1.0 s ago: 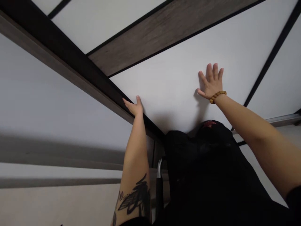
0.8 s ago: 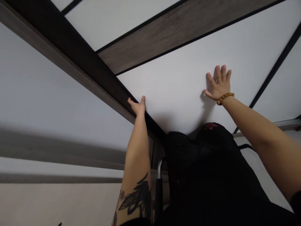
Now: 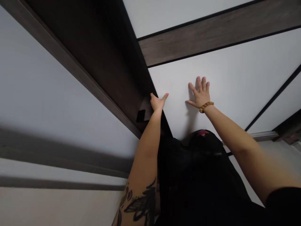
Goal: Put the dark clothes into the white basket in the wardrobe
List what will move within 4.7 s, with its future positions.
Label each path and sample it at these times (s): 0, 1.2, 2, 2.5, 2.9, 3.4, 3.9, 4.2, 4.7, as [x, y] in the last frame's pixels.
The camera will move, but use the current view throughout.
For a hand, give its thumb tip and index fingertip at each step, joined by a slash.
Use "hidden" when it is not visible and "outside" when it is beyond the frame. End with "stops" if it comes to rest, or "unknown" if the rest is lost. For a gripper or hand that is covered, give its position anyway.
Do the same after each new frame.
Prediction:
white sliding wardrobe door with wood stripe: [221, 66] [214, 72] [238, 67] [257, 63] [263, 62] [241, 71] stops
black fabric bundle: [188, 157] [188, 157] [188, 157] [188, 157] [188, 157] [188, 152] [175, 136] [163, 93] [165, 102]
left hand: [167, 94]/[152, 92] [178, 145]/[177, 140] [177, 144]/[177, 141] [176, 143]/[178, 141] [176, 144]/[178, 142] [176, 146]/[178, 143] [153, 139]/[148, 130] [157, 132]/[152, 124] [157, 132]/[153, 125]
right hand: [186, 101]/[189, 82] [174, 107]/[170, 94] [192, 103]/[189, 101] [202, 102]/[198, 97] [207, 101]/[205, 102] [190, 155]/[188, 147] [186, 138]/[189, 135] [167, 100]/[174, 97] [164, 101]/[169, 97]

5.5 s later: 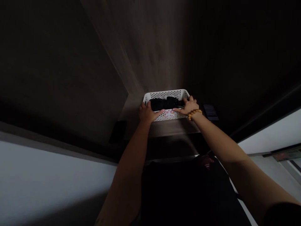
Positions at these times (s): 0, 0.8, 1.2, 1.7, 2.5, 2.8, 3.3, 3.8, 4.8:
white sliding wardrobe door with wood stripe: [280, 133] [280, 133] [280, 133] [280, 133] [280, 133] outside outside outside outside
white perforated plastic basket: [166, 106] [162, 91] [161, 91] [165, 93] stops
left hand: [163, 110]/[149, 101] [158, 90]/[148, 87] [157, 96]/[149, 88] [160, 112]/[162, 107] [193, 145]/[190, 131] [194, 189]/[190, 175] [225, 165]/[226, 152] outside [289, 161]/outside
right hand: [173, 109]/[183, 101] [165, 90]/[174, 85] [166, 89]/[174, 85] [152, 135]/[150, 118] unknown

